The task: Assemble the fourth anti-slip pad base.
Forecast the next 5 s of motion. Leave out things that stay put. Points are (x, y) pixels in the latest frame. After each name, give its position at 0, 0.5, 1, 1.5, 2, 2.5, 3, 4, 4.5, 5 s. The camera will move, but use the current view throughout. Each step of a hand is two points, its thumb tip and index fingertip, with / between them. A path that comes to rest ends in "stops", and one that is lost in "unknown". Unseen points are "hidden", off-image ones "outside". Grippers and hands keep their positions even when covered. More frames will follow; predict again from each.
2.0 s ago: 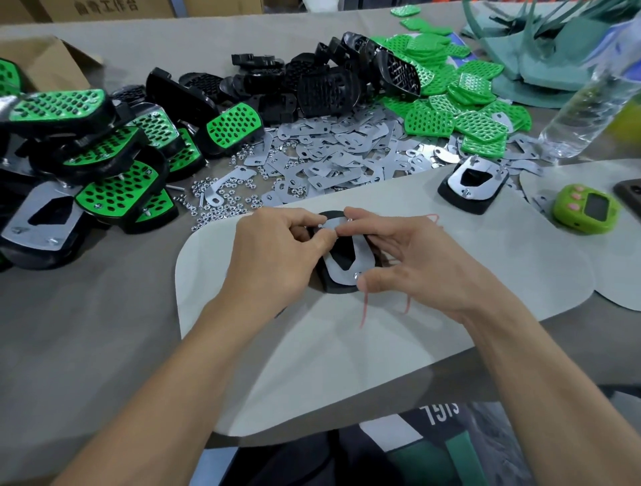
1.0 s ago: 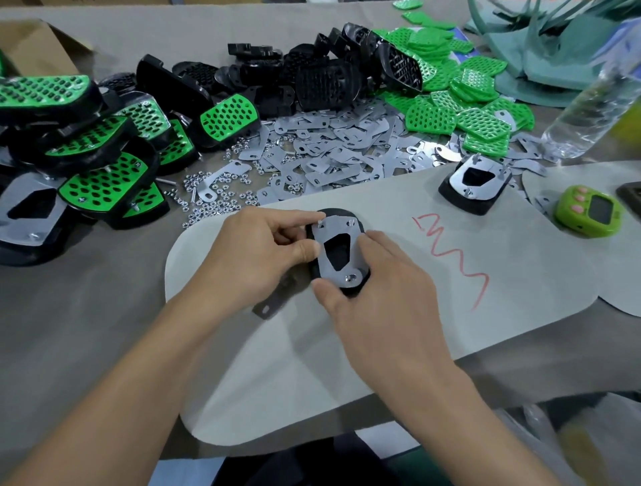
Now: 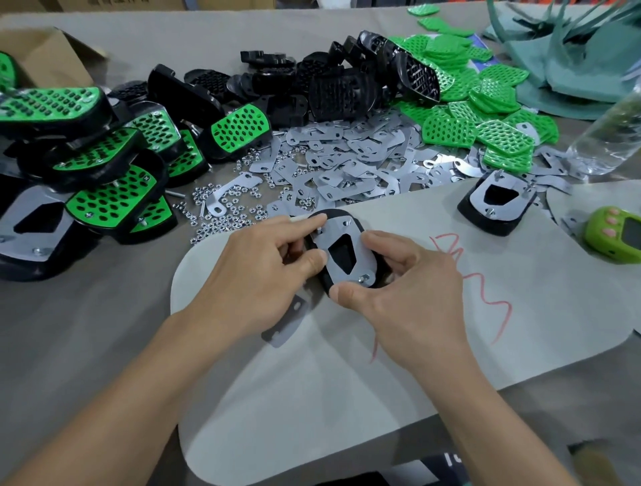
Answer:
left hand: (322, 249)/(328, 211) (329, 243)/(326, 216) (332, 243)/(329, 216) (330, 228)/(333, 213) (331, 229)/(331, 218) (335, 230)/(334, 218) stops
right hand: (329, 294)/(356, 235) (352, 227)/(358, 246) (355, 236)/(371, 251) (357, 238)/(365, 248) (372, 205)/(352, 188) (356, 171)/(343, 162) (274, 168)/(270, 162) (351, 217)/(349, 214) (343, 217)/(349, 220) (376, 186)/(378, 231)

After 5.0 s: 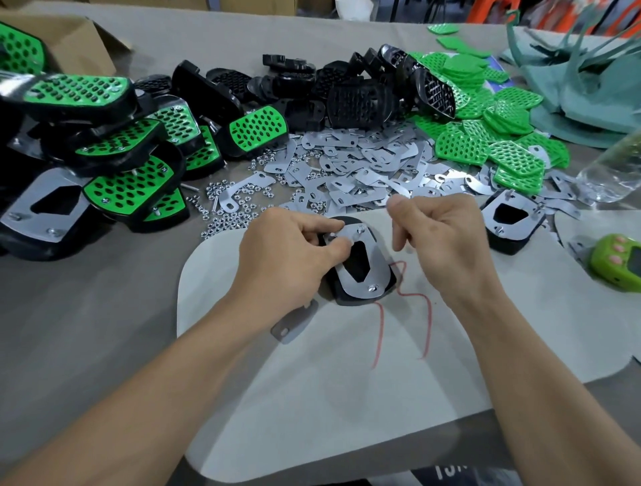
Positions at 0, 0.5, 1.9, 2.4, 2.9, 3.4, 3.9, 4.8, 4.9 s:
black pad base with metal plate: (359, 262) (363, 269) (363, 272) (359, 283) (365, 272) (375, 278) (375, 278) (374, 287) (375, 281)
small steel nut: (361, 230) (369, 239) hidden hidden (370, 243) hidden hidden hidden hidden
small steel nut: hidden hidden hidden hidden (326, 204) (347, 250) hidden hidden hidden
left hand: (348, 237)/(345, 224) (356, 240)/(352, 233) (352, 244)/(349, 250) (336, 247)/(314, 264) (356, 249)/(358, 232) (358, 267)/(368, 231) (359, 267)/(362, 239) (336, 280)/(352, 253) (334, 275)/(359, 247)
right hand: (390, 195)/(388, 239) (389, 200)/(368, 227) (290, 171)/(292, 167) (271, 171)/(265, 163) (329, 203)/(323, 198) (347, 249)/(351, 244) (339, 202)/(376, 247) (332, 240)/(333, 239) (345, 234)/(341, 239)

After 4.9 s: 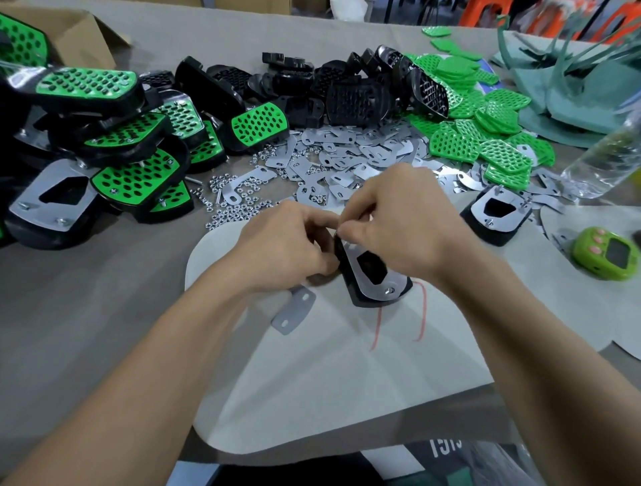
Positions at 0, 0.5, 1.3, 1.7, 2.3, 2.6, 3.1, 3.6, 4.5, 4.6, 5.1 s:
small steel nut: hidden (360, 237) (353, 245) (351, 248) (352, 247) (353, 247) (355, 247) (356, 245) (349, 246) (349, 246) (356, 246)
left hand: (335, 263)/(359, 237) (359, 244)/(370, 221) (360, 247)/(371, 228) (357, 248)/(370, 228) (355, 249)/(368, 229) (358, 246)/(363, 228) (357, 246)/(367, 230) (356, 246)/(367, 233) (356, 247)/(370, 229) (356, 247)/(370, 229) (356, 246)/(363, 232)
right hand: (346, 224)/(342, 230) (362, 237)/(361, 230) (359, 244)/(351, 241) (358, 240)/(350, 244) (349, 240)/(350, 243) (345, 246)/(362, 248) (353, 247)/(356, 251) (366, 238)/(366, 244) (356, 243)/(343, 242) (359, 243)/(345, 242) (373, 243)/(360, 247)

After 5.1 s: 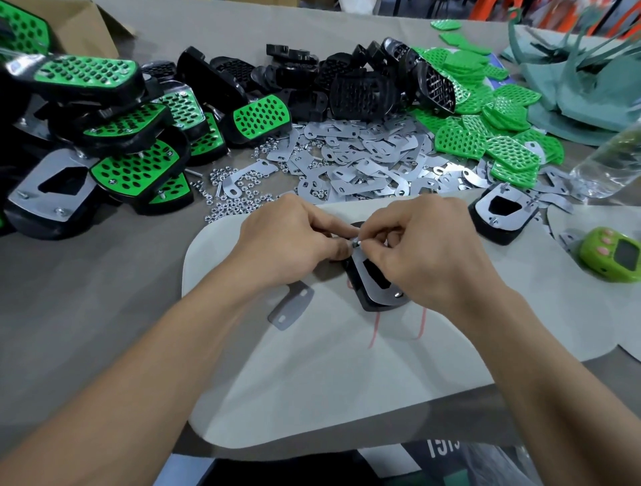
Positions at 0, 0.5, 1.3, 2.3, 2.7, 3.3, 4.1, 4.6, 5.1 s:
small steel nut: (356, 241) (354, 241) (353, 242) (356, 307) (357, 335) stops
small steel nut: hidden hidden hidden hidden hidden hidden (323, 176) (356, 243) (356, 242)
left hand: (356, 242)/(364, 228) (357, 242)/(364, 223) (356, 243)/(367, 224) (358, 242)/(365, 227) (357, 242)/(362, 233) (352, 247)/(361, 243) (353, 243)/(364, 234) (358, 244)/(370, 226) (360, 244)/(365, 233)
right hand: (374, 239)/(360, 242) (362, 238)/(351, 238) (367, 237)/(346, 235) (343, 233)/(357, 243) (383, 241)/(371, 245) (288, 177)/(273, 184) (325, 182)/(324, 181) (363, 243)/(354, 245) (359, 239)/(361, 249)

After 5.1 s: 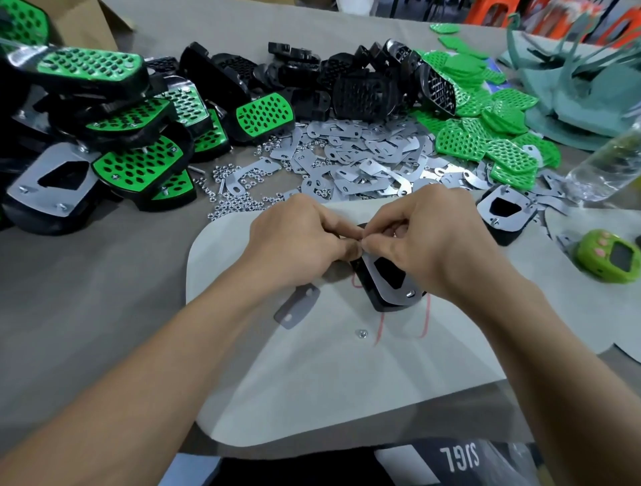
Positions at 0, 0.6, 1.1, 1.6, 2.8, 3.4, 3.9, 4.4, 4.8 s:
left hand: (365, 243)/(370, 233) (367, 242)/(375, 228) (367, 242)/(369, 234) (364, 241)/(370, 227) (362, 245)/(380, 231) (362, 245)/(383, 228) (364, 243)/(378, 231) stops
right hand: (364, 239)/(367, 248) (371, 239)/(365, 243) (373, 246)/(385, 246) (365, 245)/(369, 249) (362, 233)/(365, 244) (367, 242)/(359, 241) (364, 239)/(369, 237) (362, 244)/(367, 245) (372, 232)/(354, 237)

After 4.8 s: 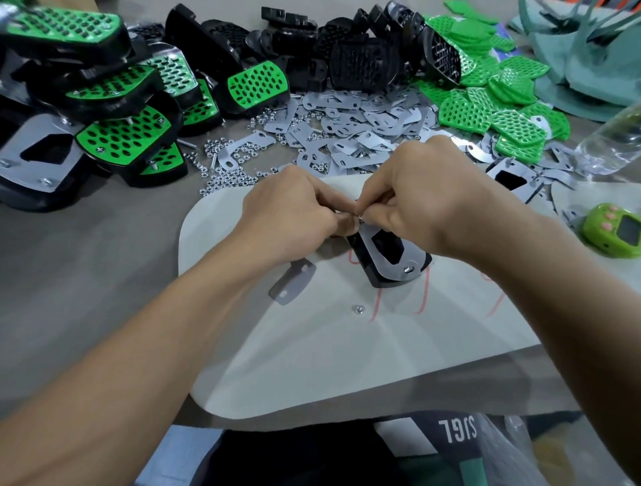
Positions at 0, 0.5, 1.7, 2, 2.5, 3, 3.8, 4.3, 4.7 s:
small steel nut: (360, 217) (362, 217) (361, 215) (358, 208) (369, 232) (364, 220) (360, 218) (357, 216) hidden
left hand: (362, 218)/(375, 204) (367, 217)/(373, 204) (362, 218)/(370, 204) (362, 219)/(367, 207) (362, 219)/(366, 211) (361, 217)/(366, 208) (364, 216)/(377, 199) (363, 219)/(372, 206) (356, 224)/(357, 226)
right hand: (369, 206)/(350, 211) (359, 217)/(364, 220) (370, 204)/(372, 224) (371, 205)/(362, 213) (387, 211)/(379, 216) (378, 217)/(373, 223) (358, 212)/(368, 220) (365, 211)/(358, 221) (372, 196)/(378, 207)

